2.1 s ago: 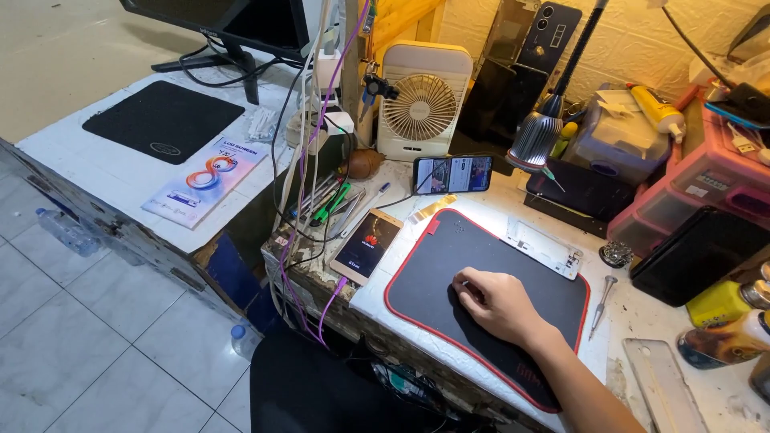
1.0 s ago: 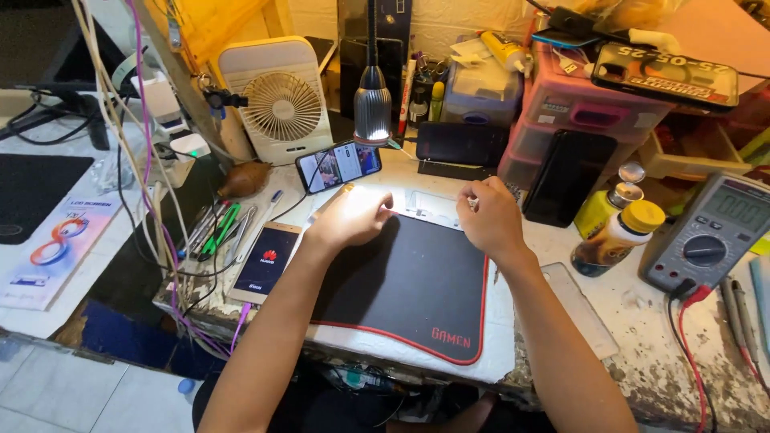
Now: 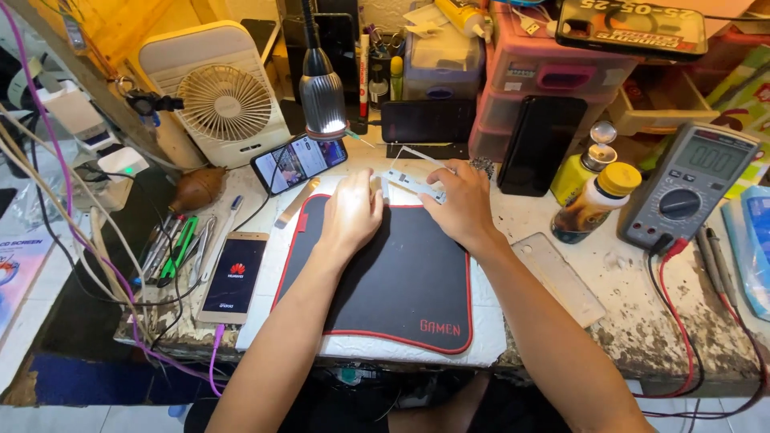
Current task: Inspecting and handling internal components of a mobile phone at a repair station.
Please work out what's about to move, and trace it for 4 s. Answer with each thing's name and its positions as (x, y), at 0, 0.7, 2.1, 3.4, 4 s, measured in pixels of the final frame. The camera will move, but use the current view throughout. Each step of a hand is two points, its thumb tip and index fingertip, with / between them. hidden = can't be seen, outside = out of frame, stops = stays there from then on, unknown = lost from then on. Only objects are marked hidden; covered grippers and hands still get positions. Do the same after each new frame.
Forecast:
white phone midframe: (411, 176) (404, 176) (388, 179) (394, 191) (394, 192)
left hand: (378, 192)/(373, 177) (352, 184)/(353, 192) (349, 171)/(351, 165) (360, 169)/(360, 163) (362, 171)/(360, 165)
right hand: (424, 198)/(431, 183) (423, 200)/(431, 185) (401, 205)/(405, 178) (421, 175)/(399, 195) (419, 177)/(398, 198)

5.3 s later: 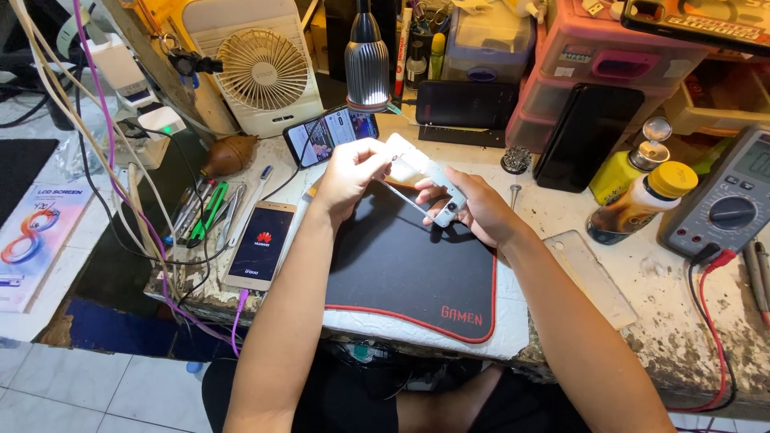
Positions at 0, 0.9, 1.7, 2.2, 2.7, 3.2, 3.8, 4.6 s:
white phone midframe: (420, 180) (420, 178) (425, 165) (438, 213) (440, 215) (437, 214) (432, 216) (435, 210)
left hand: (394, 153)/(394, 159) (393, 148)/(396, 149) (392, 147)/(393, 158) (416, 178)/(409, 189) (421, 179)/(414, 187) (421, 176)/(415, 186) (425, 180)/(418, 191) (418, 170)/(416, 180)
right hand: (444, 168)/(421, 189) (448, 165)/(420, 184) (463, 156)/(425, 170) (452, 165)/(448, 172) (451, 165)/(451, 174) (443, 168)/(447, 174) (435, 183)/(436, 188) (434, 169)/(433, 170)

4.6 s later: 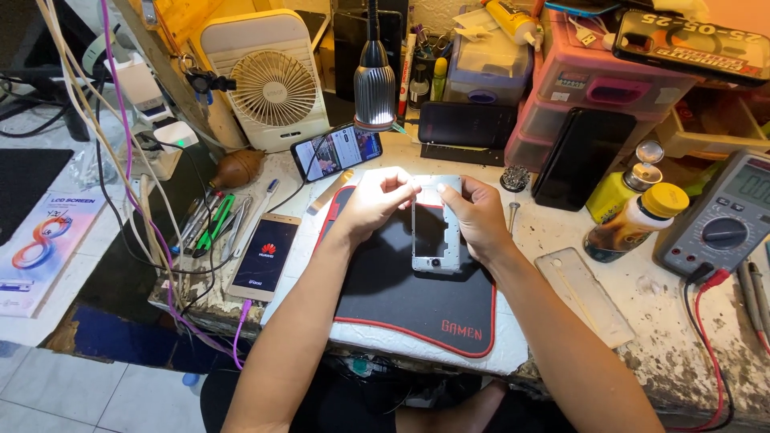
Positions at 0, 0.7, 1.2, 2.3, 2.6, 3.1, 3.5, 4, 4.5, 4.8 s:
white phone midframe: (437, 224) (440, 222) (438, 220) (431, 224) (432, 226) (419, 227) (442, 191) (435, 181) (432, 184) (429, 180)
left hand: (421, 185)/(419, 195) (413, 177)/(418, 186) (421, 180)/(419, 192) (421, 185)/(418, 196) (421, 186)/(417, 197) (414, 182)/(415, 191) (424, 190)/(413, 154) (431, 208)/(440, 167) (429, 211)/(439, 170) (428, 207)/(433, 167)
right hand: (437, 185)/(436, 186) (437, 184)/(437, 187) (437, 184)/(438, 187) (455, 184)/(446, 191) (456, 182)/(443, 191) (444, 184)/(436, 194) (475, 172)/(472, 178) (460, 174)/(456, 181) stops

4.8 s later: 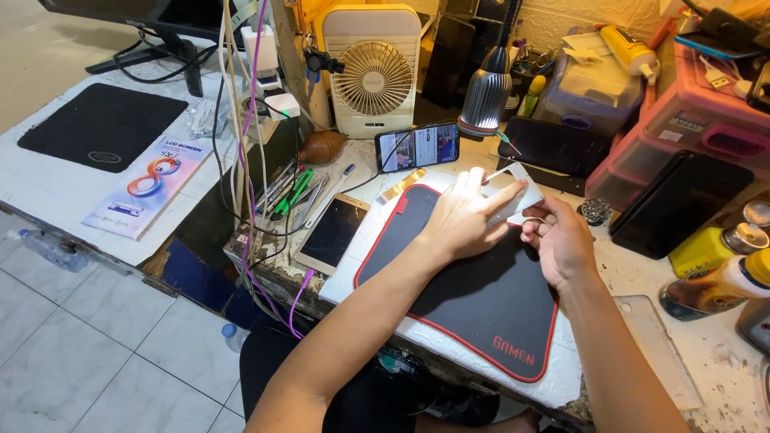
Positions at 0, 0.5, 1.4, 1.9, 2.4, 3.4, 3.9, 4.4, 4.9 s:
white phone midframe: (508, 195) (438, 184) (451, 195) (445, 194) stops
left hand: (504, 221)/(520, 182) (450, 198)/(459, 172) (458, 206)/(466, 186) (460, 207)/(466, 189) (463, 208)/(464, 189) (466, 207)/(460, 179) stops
right hand: (545, 196)/(532, 203) (547, 202)/(532, 202) (538, 206)/(526, 204) (531, 210)/(523, 206) (529, 212)/(522, 206) (526, 213)/(520, 207) stops

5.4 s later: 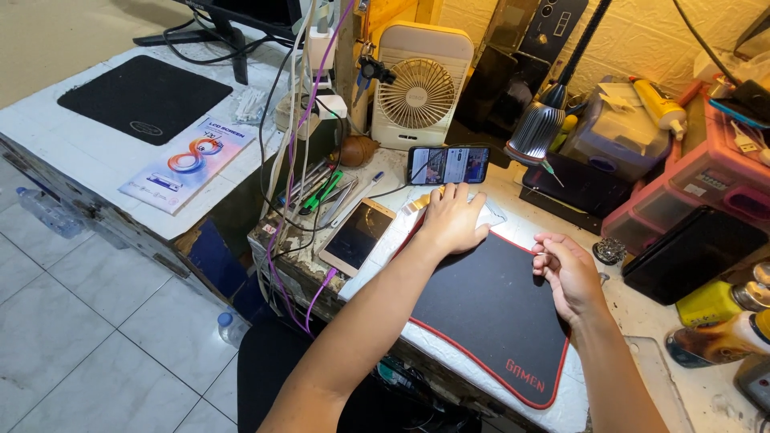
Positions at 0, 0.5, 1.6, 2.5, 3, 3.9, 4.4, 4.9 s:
left hand: (490, 227)/(482, 199) (488, 227)/(482, 199) (490, 229)/(486, 196) (490, 228)/(488, 194) (491, 227)/(489, 195) (497, 225)/(495, 187) (494, 226)/(491, 192) (491, 229)/(484, 204)

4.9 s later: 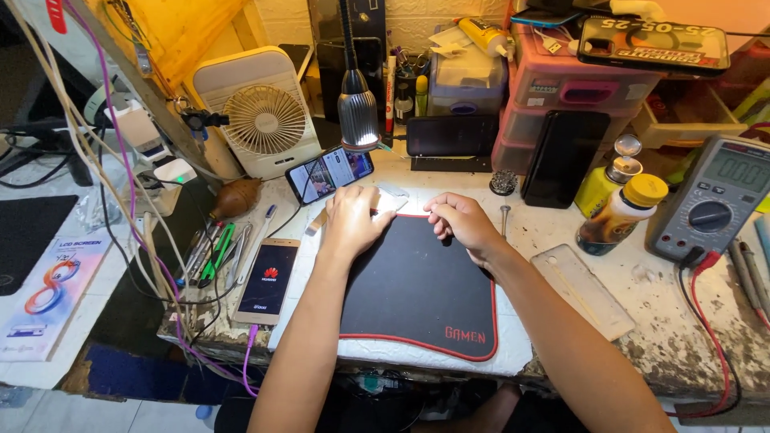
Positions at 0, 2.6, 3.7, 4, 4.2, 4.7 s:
left hand: (392, 216)/(377, 195) (358, 186)/(357, 204) (355, 200)/(360, 215) stops
right hand: (435, 206)/(427, 210) outside (384, 256)/(373, 257) (380, 251)/(372, 259) stops

